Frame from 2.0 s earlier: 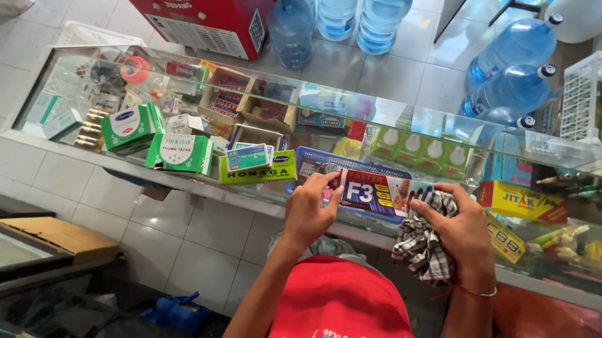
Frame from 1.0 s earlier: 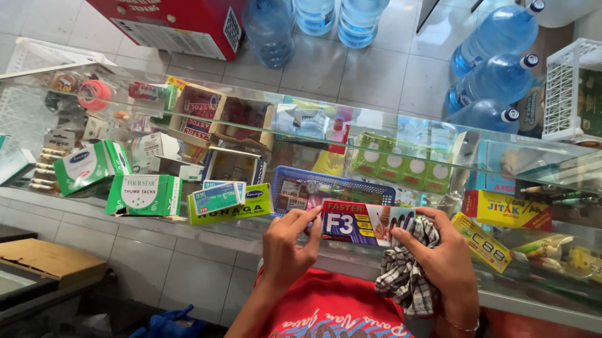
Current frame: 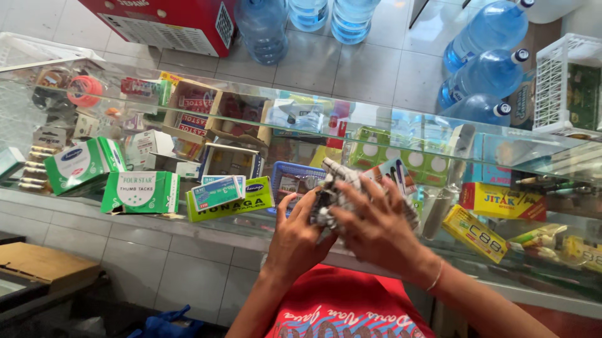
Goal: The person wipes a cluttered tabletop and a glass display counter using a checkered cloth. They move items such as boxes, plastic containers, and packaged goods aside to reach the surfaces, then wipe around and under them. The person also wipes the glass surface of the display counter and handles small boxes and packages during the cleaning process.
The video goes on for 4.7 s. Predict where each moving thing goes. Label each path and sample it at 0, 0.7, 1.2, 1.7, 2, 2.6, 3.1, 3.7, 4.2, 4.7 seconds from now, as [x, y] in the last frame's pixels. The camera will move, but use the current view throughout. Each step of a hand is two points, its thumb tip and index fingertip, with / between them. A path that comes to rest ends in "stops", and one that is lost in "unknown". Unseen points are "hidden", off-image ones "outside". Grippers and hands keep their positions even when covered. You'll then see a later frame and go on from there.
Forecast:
Faster F3 pen box: [369, 191] [369, 186] [367, 184] [364, 192] [359, 186] [372, 188] [373, 200] [355, 214] [365, 205] [357, 217]
checkered cloth: [346, 197] [354, 202] [356, 203] [360, 219] [393, 181] [364, 213] [413, 171] [376, 201] [378, 231] [366, 215]
left hand: [336, 233]/[329, 208] [341, 231]/[312, 182] [333, 225]/[319, 184] [338, 229]/[313, 179] [343, 223]/[313, 180] [333, 233]/[320, 182] [353, 252]/[345, 205] [346, 246]/[338, 231] [344, 245]/[338, 231] [341, 247]/[334, 235]
right hand: [346, 224]/[341, 201] [344, 222]/[335, 202] [346, 217]/[344, 190] [351, 222]/[343, 201] [374, 189]/[371, 169] [353, 215]/[351, 190] [412, 153]/[413, 133] [354, 209]/[354, 176] [356, 231]/[369, 203] [353, 212]/[366, 182]

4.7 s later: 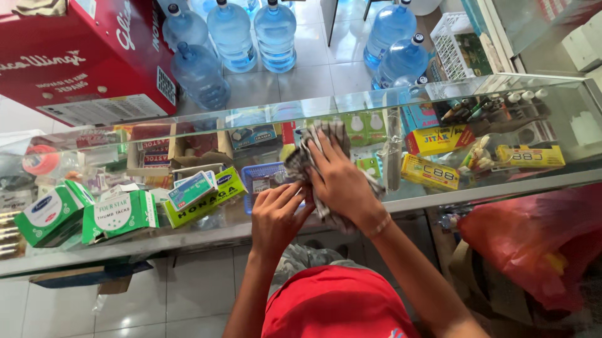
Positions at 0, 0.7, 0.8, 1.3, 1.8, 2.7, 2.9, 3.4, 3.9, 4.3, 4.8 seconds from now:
Faster F3 pen box: [315, 172] [307, 162] [308, 156] [326, 169] [308, 170] [311, 166] [322, 162] [323, 165] [321, 160] [317, 165] [315, 162]
checkered cloth: [322, 167] [382, 189] [386, 188] [386, 189] [322, 160] [324, 161] [350, 197] [331, 153] [345, 183] [338, 181] [332, 169]
left hand: [312, 202]/[302, 194] [345, 205]/[335, 158] [350, 197]/[343, 160] [341, 219]/[331, 187] [321, 205]/[307, 183] [323, 208]/[311, 172] [327, 210]/[302, 163] [319, 212]/[306, 163] [326, 209]/[307, 163] [322, 212]/[307, 167] [318, 214]/[312, 166]
right hand: [311, 169]/[312, 140] [377, 179]/[380, 159] [376, 179]/[379, 158] [379, 171]/[384, 153] [313, 151]/[309, 128] [310, 159]/[305, 135] [329, 196]/[324, 170] [312, 152]/[311, 127] [326, 172]/[324, 148] [318, 172]/[315, 147] [329, 150]/[327, 128]

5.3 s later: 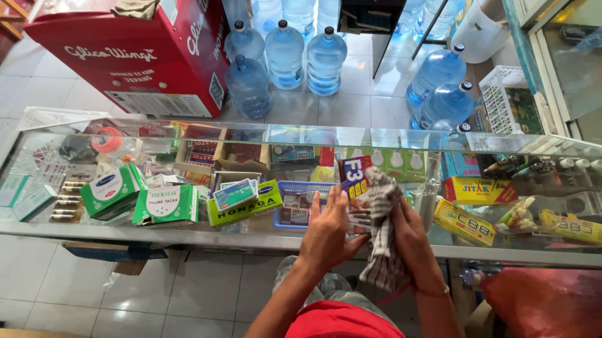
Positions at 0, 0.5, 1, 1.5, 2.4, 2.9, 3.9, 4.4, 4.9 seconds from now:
Faster F3 pen box: [358, 191] [355, 187] [352, 184] [351, 183] [350, 182] [344, 185] [348, 183] [344, 189] [341, 188]
checkered cloth: [384, 228] [351, 209] [363, 222] [349, 187] [368, 222] [358, 190] [379, 219] [361, 197] [367, 192]
left hand: [367, 237]/[341, 192] [334, 233]/[342, 199] [355, 223]/[347, 187] [352, 219]/[345, 209] [345, 234]/[345, 200] [355, 226]/[345, 222] [354, 227]/[352, 196] [350, 225]/[348, 198] [349, 222]/[346, 196]
right hand: [391, 205]/[380, 195] [345, 191]/[349, 168] [365, 208]/[365, 186] [351, 173]/[353, 148] [371, 221]/[369, 194] [356, 178]/[356, 155] [393, 200]/[385, 179] [364, 186]/[357, 168] [351, 181]/[349, 157]

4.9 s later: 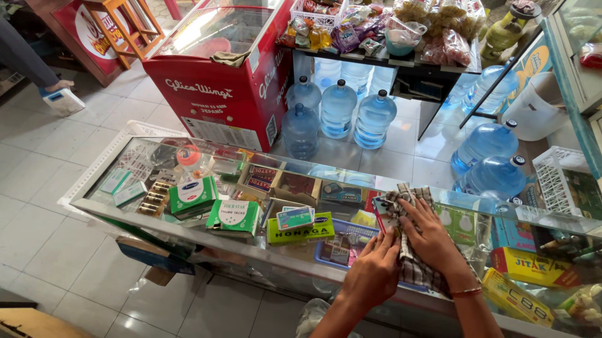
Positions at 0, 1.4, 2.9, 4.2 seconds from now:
checkered cloth: [416, 239] [414, 273] [419, 264] [425, 269]
right hand: [401, 225]/[401, 202] [406, 254]/[404, 230] [420, 250]/[418, 227] [421, 249]/[423, 227]

